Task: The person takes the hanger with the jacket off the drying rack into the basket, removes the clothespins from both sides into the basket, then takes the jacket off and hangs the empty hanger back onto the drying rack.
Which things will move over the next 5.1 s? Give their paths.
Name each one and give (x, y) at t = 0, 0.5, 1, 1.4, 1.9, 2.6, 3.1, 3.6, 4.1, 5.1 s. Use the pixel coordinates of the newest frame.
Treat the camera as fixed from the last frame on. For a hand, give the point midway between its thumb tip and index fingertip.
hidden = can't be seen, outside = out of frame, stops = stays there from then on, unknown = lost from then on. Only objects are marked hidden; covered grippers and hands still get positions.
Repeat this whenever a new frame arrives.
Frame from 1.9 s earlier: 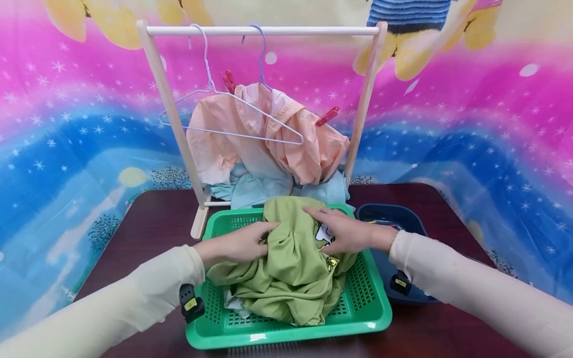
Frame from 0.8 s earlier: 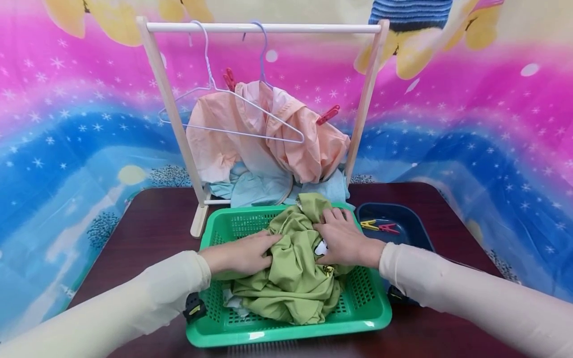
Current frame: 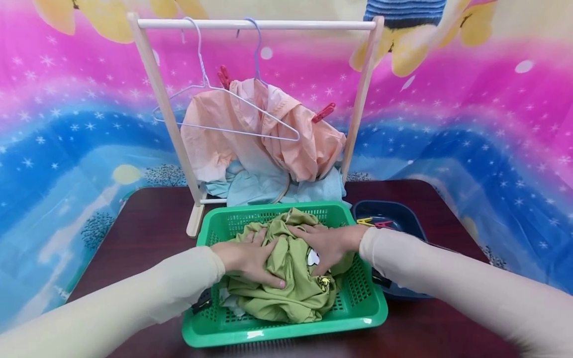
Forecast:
right hand: (300, 251) (298, 262) (297, 267) unknown

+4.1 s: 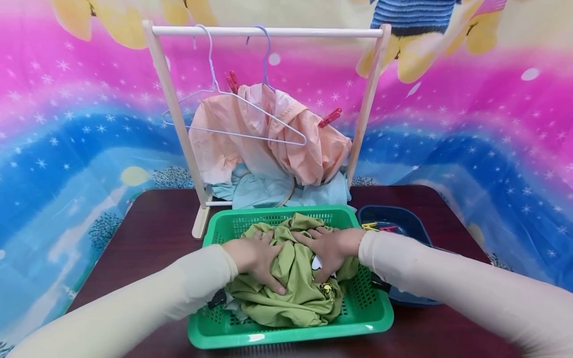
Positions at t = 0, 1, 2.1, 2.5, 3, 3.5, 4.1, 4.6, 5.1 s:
red clothespin: (330, 118) (330, 118) (330, 118) (330, 118) (330, 118) (330, 118) (323, 126) (320, 128) (326, 127)
left hand: (289, 266) (263, 208) (201, 156) (178, 137) (188, 138) stops
right hand: (304, 258) (309, 220) (323, 189) (330, 171) (342, 145) (331, 133) (314, 139) (306, 143) (312, 154)

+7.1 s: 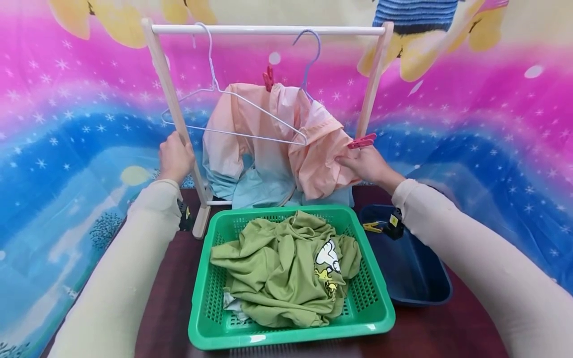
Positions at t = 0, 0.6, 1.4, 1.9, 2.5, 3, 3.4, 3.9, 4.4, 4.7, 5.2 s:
pink and light blue jacket: (283, 147) (286, 156) (287, 167) (288, 172) (287, 177) (285, 180) (282, 181) (282, 177) (282, 177) (281, 184) (278, 197)
purple wire hanger: (304, 88) (313, 110) (313, 134) (310, 146) (309, 159) (302, 166) (296, 172) (294, 168) (296, 170) (300, 181) (305, 204)
red clothespin: (362, 142) (370, 156) (374, 172) (373, 179) (372, 185) (369, 187) (367, 187) (370, 185) (379, 185) (385, 191) (383, 208)
red clothespin: (269, 79) (278, 99) (280, 123) (279, 135) (274, 148) (265, 159) (254, 168) (247, 166) (241, 169) (241, 183) (244, 210)
right hand: (343, 158) (351, 166) (358, 181) (361, 188) (363, 193) (360, 196) (357, 197) (353, 190) (357, 192) (358, 201) (357, 220)

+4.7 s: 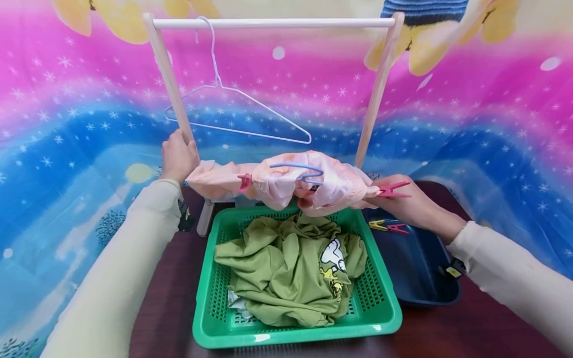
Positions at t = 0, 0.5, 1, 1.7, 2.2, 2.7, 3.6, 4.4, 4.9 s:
pink and light blue jacket: (286, 182) (283, 196) (280, 205) (280, 207) (279, 206) (282, 204) (288, 202) (291, 199) (292, 198)
purple wire hanger: (305, 179) (310, 203) (300, 220) (296, 215) (295, 212) (294, 204) (293, 191) (294, 180) (295, 180)
red clothespin: (393, 190) (391, 207) (377, 220) (369, 220) (369, 218) (369, 214) (369, 208) (369, 200) (368, 201)
red clothespin: (244, 181) (248, 209) (241, 234) (242, 225) (243, 222) (244, 214) (248, 198) (253, 189) (253, 189)
left hand: (192, 140) (192, 138) (193, 137) (192, 139) (180, 148) (222, 211) (234, 217) (238, 209) (238, 209)
right hand: (364, 200) (364, 219) (356, 234) (352, 238) (354, 240) (355, 231) (357, 224) (356, 217) (372, 197)

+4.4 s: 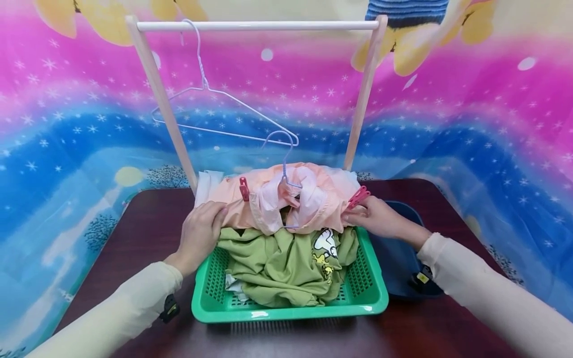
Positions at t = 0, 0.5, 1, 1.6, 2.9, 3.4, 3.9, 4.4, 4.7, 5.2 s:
red clothespin: (358, 198) (357, 198) (357, 199) (357, 198) (394, 190) (392, 206) (383, 224) (378, 228) stops
right hand: (346, 214) (361, 195) (363, 196) (364, 193) (404, 185) (401, 205) (387, 227) (378, 233) stops

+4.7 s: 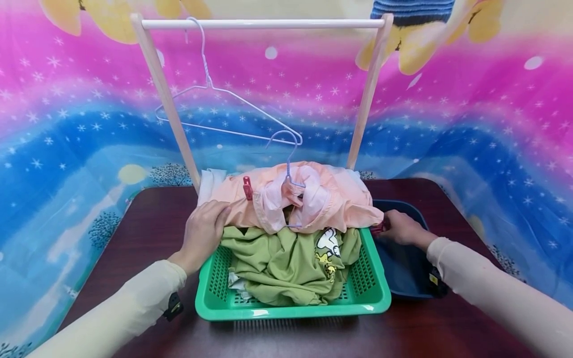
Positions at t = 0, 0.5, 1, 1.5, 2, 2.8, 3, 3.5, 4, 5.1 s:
right hand: (381, 235) (382, 236) (382, 234) (387, 221) (387, 205) (365, 195) (356, 199) (332, 208) (311, 214) (259, 194)

